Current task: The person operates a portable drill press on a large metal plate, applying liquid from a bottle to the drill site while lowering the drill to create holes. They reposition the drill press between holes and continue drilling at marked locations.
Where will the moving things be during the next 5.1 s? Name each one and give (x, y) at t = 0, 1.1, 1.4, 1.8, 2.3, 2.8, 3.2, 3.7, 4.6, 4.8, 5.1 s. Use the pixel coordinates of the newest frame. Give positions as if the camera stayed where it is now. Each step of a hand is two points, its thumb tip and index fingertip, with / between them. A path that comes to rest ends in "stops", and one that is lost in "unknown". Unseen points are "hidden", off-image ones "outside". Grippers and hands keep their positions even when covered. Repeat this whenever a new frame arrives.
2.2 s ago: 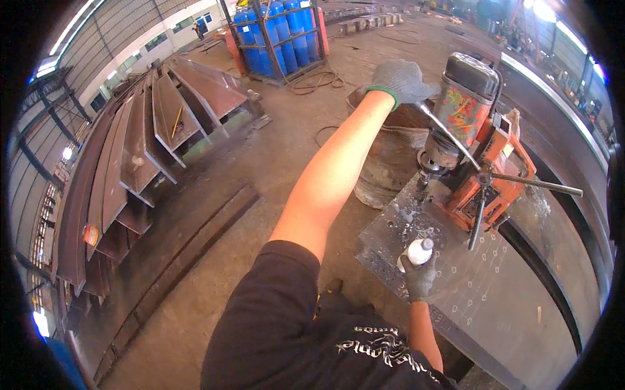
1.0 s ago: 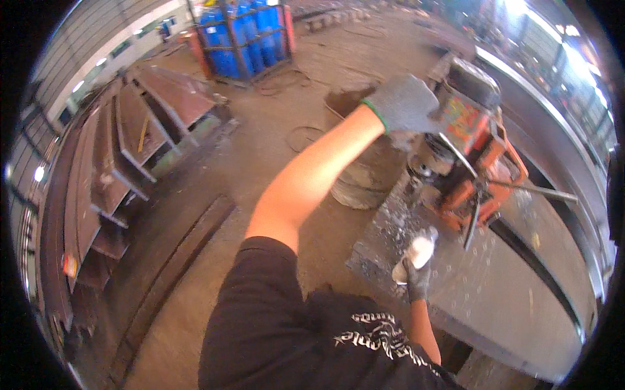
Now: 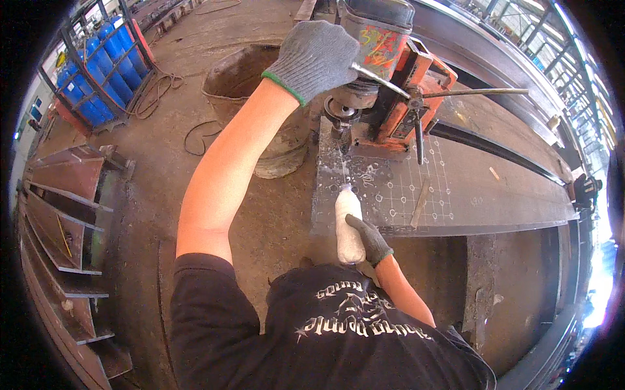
left hand: (353, 68)/(336, 55) (350, 68)/(336, 58) (349, 68)/(334, 60) (350, 69)/(334, 59) (349, 70)/(331, 61) (344, 78)/(328, 68) (345, 78)/(327, 68) (344, 80)/(324, 70) stops
right hand: (349, 216)/(343, 219) (345, 220)/(345, 211) (344, 221)/(347, 208) (345, 221)/(343, 219) (343, 223)/(340, 223) (344, 222)/(342, 217) (341, 223)/(343, 212) stops

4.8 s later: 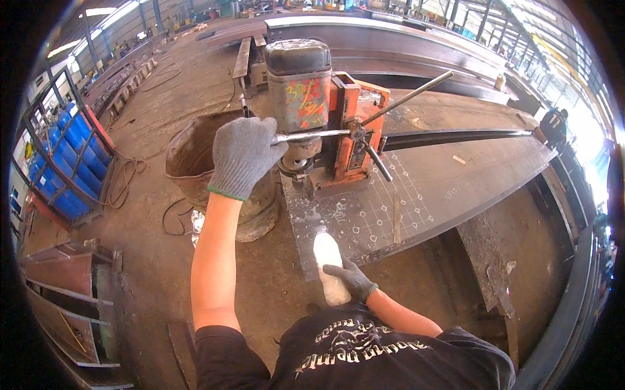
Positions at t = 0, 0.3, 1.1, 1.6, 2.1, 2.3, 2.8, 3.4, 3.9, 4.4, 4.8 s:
left hand: (281, 144)/(264, 139) (283, 144)/(263, 141) (282, 141)/(272, 134) (285, 137)/(271, 129) (283, 143)/(269, 132) (281, 144)/(267, 137) (263, 147)/(252, 139) (270, 128)/(258, 126) (241, 121)/(245, 120) (253, 118)/(257, 118) (254, 118)/(260, 118)
right hand: (325, 268)/(324, 257) (326, 268)/(324, 257) (328, 265)/(326, 256) (327, 265)/(327, 265) (325, 265)/(325, 266) (325, 265)/(323, 268) (315, 264)/(317, 252) (311, 266)/(315, 248) (319, 273)/(323, 259) (326, 268)/(323, 269) (327, 266)/(324, 266)

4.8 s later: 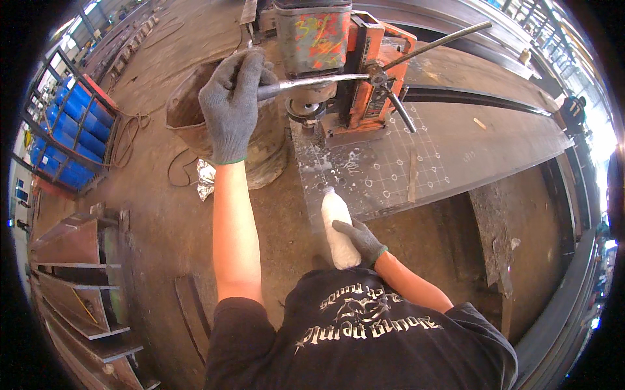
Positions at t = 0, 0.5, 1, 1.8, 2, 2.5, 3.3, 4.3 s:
left hand: (255, 55)/(263, 55) (252, 58)/(258, 54) outside/(286, 6) (241, 49)/(252, 54) (244, 59)/(255, 63) (243, 65)/(254, 66) (245, 66)/(253, 65) (286, 83)/(271, 82)
right hand: (336, 222)/(333, 221) (336, 221)/(333, 220) (336, 220)/(334, 219) (332, 219)/(330, 208) (331, 221)/(331, 207) (334, 221)/(334, 208) (337, 223)/(336, 213) (334, 223)/(333, 221)

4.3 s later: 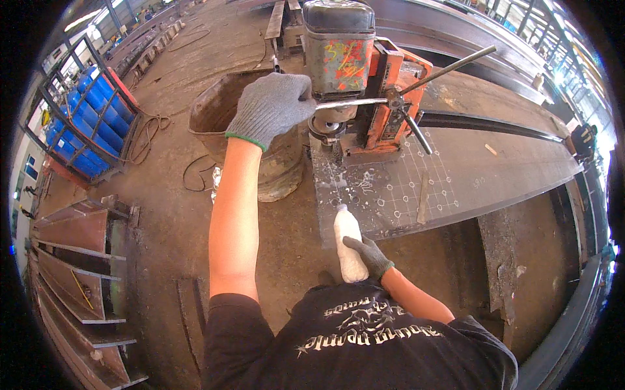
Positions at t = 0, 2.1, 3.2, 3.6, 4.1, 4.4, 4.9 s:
plastic bottle of white coolant: (349, 243) (349, 243) (374, 225) stops
three-spoke metal drill press feed handle: (394, 98) (395, 99) (391, 102) (386, 102) (382, 103) stops
left hand: (313, 101)/(298, 98) (314, 110)/(293, 112) (300, 102)/(271, 113) (291, 101)/(261, 123) (286, 105)/(261, 124) (285, 106)/(260, 126) (283, 108)/(260, 129)
right hand: (346, 238)/(344, 236) (346, 238)/(343, 240) (372, 226)/(366, 212) (372, 224)/(364, 219) stops

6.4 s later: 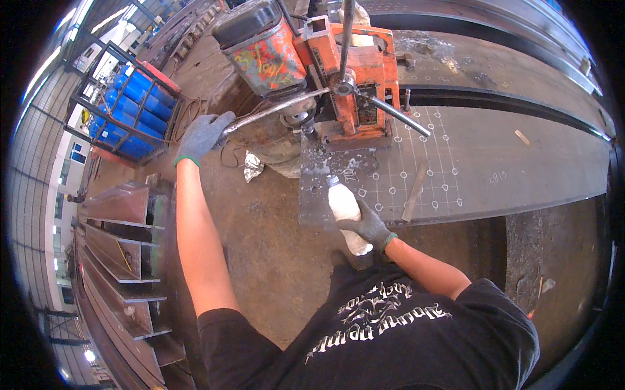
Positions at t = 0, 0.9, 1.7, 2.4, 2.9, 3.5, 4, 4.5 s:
left hand: (233, 115)/(222, 138) (234, 116)/(224, 139) (221, 70)/(192, 88) (236, 114)/(225, 139) stops
right hand: (338, 225)/(348, 197) (340, 224)/(350, 200) (341, 213)/(343, 211) (342, 211)/(344, 197) (342, 216)/(344, 209) stops

